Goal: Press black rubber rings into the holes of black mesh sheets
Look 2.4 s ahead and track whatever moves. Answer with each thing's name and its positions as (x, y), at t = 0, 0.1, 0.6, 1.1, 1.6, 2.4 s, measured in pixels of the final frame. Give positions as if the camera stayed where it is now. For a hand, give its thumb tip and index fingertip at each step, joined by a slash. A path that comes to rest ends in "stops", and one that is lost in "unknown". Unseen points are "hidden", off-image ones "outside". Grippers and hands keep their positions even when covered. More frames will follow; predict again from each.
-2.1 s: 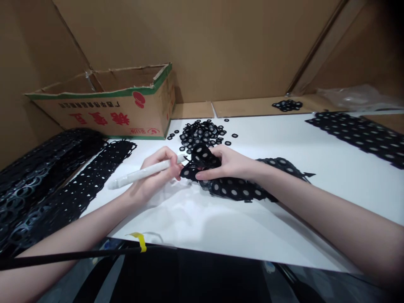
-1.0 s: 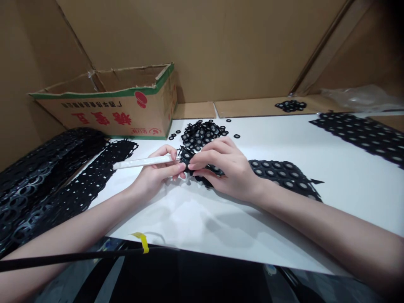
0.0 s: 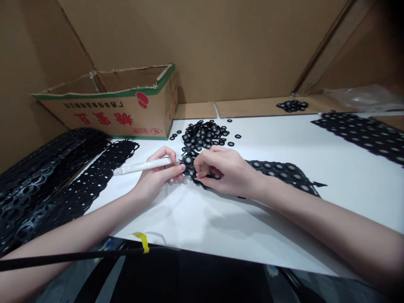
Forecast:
white pen-shaped tool: (145, 166) (145, 166) (145, 166) (144, 167) (139, 163) (137, 168)
black mesh sheet with rings: (254, 178) (254, 178) (254, 177) (254, 177) (235, 176) (225, 178)
left hand: (187, 168)/(173, 164) (187, 168)/(173, 164) (185, 168)/(172, 164) (184, 167)/(171, 164) (178, 162)/(166, 161) (179, 161)/(167, 161)
right hand: (202, 172)/(200, 174) (203, 172)/(201, 175) (207, 174)/(211, 178) (210, 175)/(214, 179) (223, 170)/(232, 173) (225, 146)/(231, 138)

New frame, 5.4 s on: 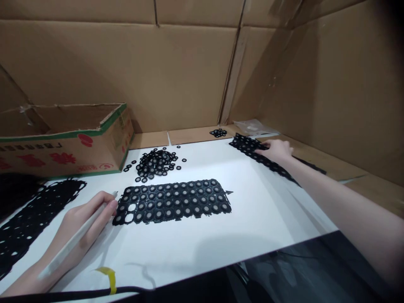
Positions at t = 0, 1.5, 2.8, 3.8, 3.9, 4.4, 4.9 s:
white pen-shaped tool: hidden (103, 223) (69, 226) (78, 230) (78, 228) (81, 221) (77, 237)
black mesh sheet with rings: (264, 156) (156, 208) (146, 206) (151, 206) stops
right hand: (256, 149)/(261, 146) (170, 189)/(188, 181) (135, 211)/(134, 195) (135, 209)/(137, 203) (135, 209)/(139, 202) (135, 211)/(139, 202) (131, 220)/(137, 207)

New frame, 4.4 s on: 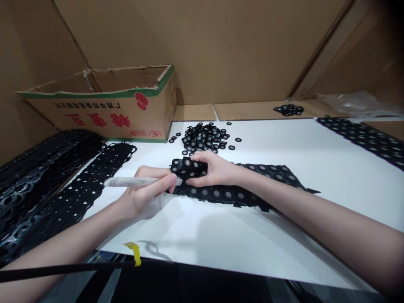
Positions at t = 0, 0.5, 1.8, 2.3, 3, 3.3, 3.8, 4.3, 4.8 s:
white pen-shaped tool: (142, 182) (142, 197) (135, 181) (142, 178) (137, 172) (147, 191) (161, 184) stops
black mesh sheet with rings: (235, 187) (235, 187) (234, 188) (235, 188) (237, 187) (238, 188) (243, 183) stops
left hand: (174, 176)/(167, 197) (174, 182)/(176, 198) (174, 177)/(158, 200) (177, 179)/(160, 201) (168, 158)/(164, 168) (172, 166)/(172, 176) (183, 180)/(165, 175) (184, 179)/(164, 173) (187, 182)/(165, 174)
right hand: (188, 184)/(191, 176) (185, 192)/(188, 180) (186, 193)/(187, 184) (186, 195)/(186, 185) (187, 194)/(192, 183) (186, 190)/(187, 172) (186, 178)/(193, 153) (188, 181)/(183, 185) (189, 179)/(186, 190)

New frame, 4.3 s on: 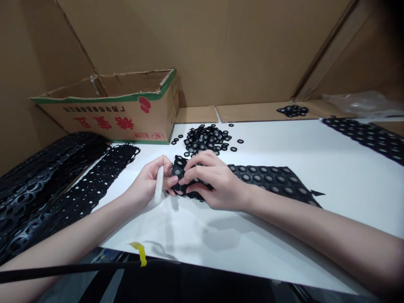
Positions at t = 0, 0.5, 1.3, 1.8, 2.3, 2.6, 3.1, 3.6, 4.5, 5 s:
right hand: (189, 182)/(184, 186) (190, 180)/(187, 191) (205, 183)/(203, 188) (202, 171)/(211, 161) (194, 177)/(192, 174) (192, 178)/(189, 176) (190, 184)/(187, 180) (191, 182)/(185, 184) (200, 179)/(181, 183) (206, 177)/(192, 180)

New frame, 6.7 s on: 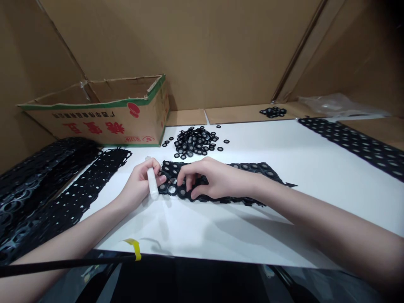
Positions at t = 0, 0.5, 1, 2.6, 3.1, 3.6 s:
black mesh sheet with rings: (222, 182) (218, 185) (218, 184) hidden (212, 176) (207, 166)
right hand: (195, 194)/(181, 191) (201, 187)/(188, 183) (200, 186)/(191, 175) (283, 108)/(284, 107) (207, 181)/(194, 148) (254, 162)/(274, 168)

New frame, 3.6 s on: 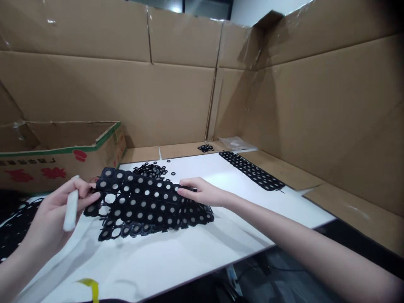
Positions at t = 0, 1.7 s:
black mesh sheet with rings: (151, 200) (160, 214)
right hand: (176, 192)/(191, 194) (251, 163)/(253, 168)

